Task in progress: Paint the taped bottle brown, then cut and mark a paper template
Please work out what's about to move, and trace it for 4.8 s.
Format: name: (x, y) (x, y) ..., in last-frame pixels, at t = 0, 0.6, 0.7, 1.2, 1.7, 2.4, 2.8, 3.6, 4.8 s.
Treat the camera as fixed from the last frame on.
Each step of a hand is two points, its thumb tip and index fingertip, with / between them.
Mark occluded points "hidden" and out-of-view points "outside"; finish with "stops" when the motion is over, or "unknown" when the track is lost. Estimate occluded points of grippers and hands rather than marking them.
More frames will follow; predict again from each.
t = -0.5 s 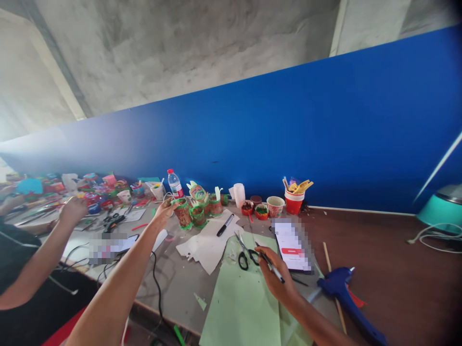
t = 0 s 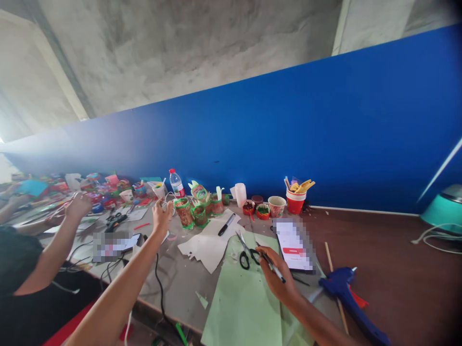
black and white pen: (272, 263) (272, 270) (270, 273) (265, 271) (262, 270) (267, 280) (266, 279) (265, 272) (265, 268)
left hand: (174, 201)/(168, 198) (238, 251)/(240, 242) (245, 252)/(246, 244) (257, 251)/(256, 246) (254, 249)/(253, 248) (244, 250)/(249, 253) (243, 251)/(248, 254) (233, 239)/(232, 239) (226, 237)/(225, 238)
right hand: (261, 257)/(255, 251) (260, 261)/(255, 258) (259, 263)/(252, 257) (260, 265)/(249, 248) (259, 272)/(249, 245) (256, 272)/(246, 254) (256, 271)/(246, 253) (257, 267)/(248, 251) (258, 265)/(249, 248)

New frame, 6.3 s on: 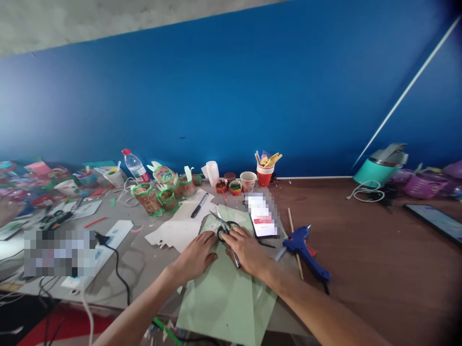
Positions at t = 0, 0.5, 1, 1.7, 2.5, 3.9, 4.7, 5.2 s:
black and white pen: (232, 249) (234, 246) (235, 245) (235, 245) (236, 243) (231, 224) hidden hidden
black-handled scissors: (223, 227) (225, 226) (226, 227) (226, 227) (225, 226) (227, 225) (229, 217) (223, 209)
square pale green paper sheet: (217, 291) (217, 291) (214, 295) (217, 294) (216, 299) (220, 305) (222, 305) (225, 294)
left hand: (214, 254)/(220, 239) (214, 258)/(220, 246) (211, 263)/(218, 253) (216, 260)/(221, 241) (213, 282)/(214, 256) (197, 339)/(207, 285) (187, 324)/(210, 291) (203, 316)/(214, 279)
right hand: (229, 247)/(220, 235) (230, 245)/(223, 232) (229, 244)/(225, 234) (230, 244)/(225, 234) (231, 239)/(225, 229) (227, 229)/(225, 222) (234, 223)/(226, 208) (226, 211)/(221, 197)

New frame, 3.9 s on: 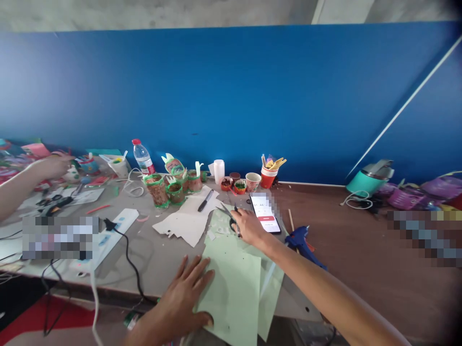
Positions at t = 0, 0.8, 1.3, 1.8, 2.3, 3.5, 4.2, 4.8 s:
black-handled scissors: (233, 219) (235, 213) (229, 205) (230, 204) stops
square pale green paper sheet: (228, 290) (231, 290) (233, 282) (234, 280) (237, 278) (237, 285) (235, 277) (231, 266)
irregular notched pale green paper piece: (271, 295) (271, 295) (271, 295) (271, 295) (271, 295) (271, 295) (274, 265) (265, 242)
left hand: (205, 322)/(214, 273) (194, 309)/(218, 278) (210, 302)/(221, 268) (217, 310)/(221, 267) (219, 312)/(225, 268) (219, 313)/(223, 270) (219, 310)/(222, 266) (214, 284)/(218, 276)
right hand: (234, 223)/(231, 217) (240, 219)/(232, 204) (232, 207)/(227, 194) (231, 201)/(234, 196) (220, 257)/(214, 241) (222, 267)/(216, 248) (228, 270)/(221, 248) (235, 268)/(224, 248)

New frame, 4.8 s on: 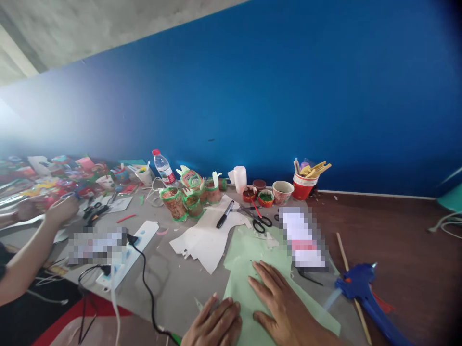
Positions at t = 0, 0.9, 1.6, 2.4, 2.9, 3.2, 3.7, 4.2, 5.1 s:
square pale green paper sheet: (257, 308) (263, 315) (265, 311) (258, 303) (255, 290) (264, 268) (300, 238) (304, 236) (297, 237)
irregular notched pale green paper piece: (307, 303) (315, 332) (315, 332) (315, 332) (315, 332) (315, 332) (315, 332) (300, 317) (288, 302)
left hand: (235, 336)/(240, 322) (254, 258)/(259, 247) (247, 254)/(250, 246) (249, 261)/(251, 249) (241, 245)/(241, 247) (235, 234)/(229, 233) (223, 226)/(227, 227) (269, 318)/(271, 282) (262, 287)/(266, 284)
right hand: (261, 312)/(247, 279) (262, 301)/(253, 271) (275, 286)/(263, 266) (278, 280)/(270, 263) (281, 272)/(273, 258) (278, 271)/(269, 255) (316, 245)/(310, 241) (316, 243)/(312, 240) (314, 244)/(307, 240)

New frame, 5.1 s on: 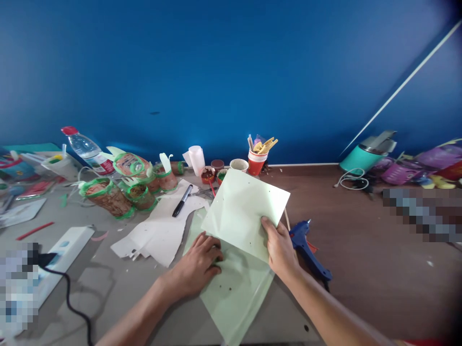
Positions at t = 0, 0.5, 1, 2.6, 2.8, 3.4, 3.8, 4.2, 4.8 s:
square pale green paper sheet: (247, 213) (239, 217) (221, 245) (214, 284) (215, 297) (213, 315) stops
irregular notched pale green paper piece: (235, 284) (220, 270) (209, 292) (194, 215) (200, 217) (213, 248) (221, 261) (216, 246) (171, 229)
left hand: (220, 266)/(224, 262) (202, 241)/(211, 235) (191, 231)/(190, 219) (177, 215)/(175, 207) (179, 216)/(176, 206) (190, 234)/(191, 219) (176, 236)/(194, 218) (202, 233)/(203, 224) (179, 218)/(175, 215)
right hand: (262, 216)/(257, 213) (257, 218)/(255, 218) (243, 232)/(236, 229) (236, 252)/(225, 242) (235, 253)/(228, 229) (237, 244)/(238, 214) (235, 248)/(236, 251) (237, 241)/(233, 234) (249, 237)/(242, 232)

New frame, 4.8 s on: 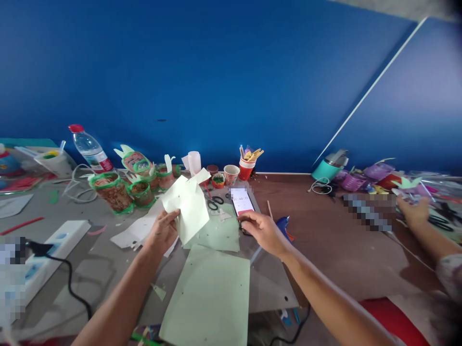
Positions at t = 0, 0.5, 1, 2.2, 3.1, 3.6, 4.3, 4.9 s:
black-handled scissors: (213, 201) (213, 201) hidden (219, 211) (217, 213) (216, 215) (215, 215) (222, 211)
irregular notched pale green paper piece: (188, 205) (169, 199) (187, 214) (183, 211) (191, 216) stops
left hand: (182, 210)/(178, 208) (165, 206)/(165, 199) (179, 216)/(181, 208) (176, 215)/(179, 208) (185, 214)/(185, 206) stops
right hand: (242, 223)/(236, 221) (236, 218)/(230, 218) (205, 205)/(206, 198) (224, 215)/(217, 208) (219, 222)/(207, 218) (217, 224)/(206, 216) (211, 223)/(206, 214) (217, 214)/(212, 212)

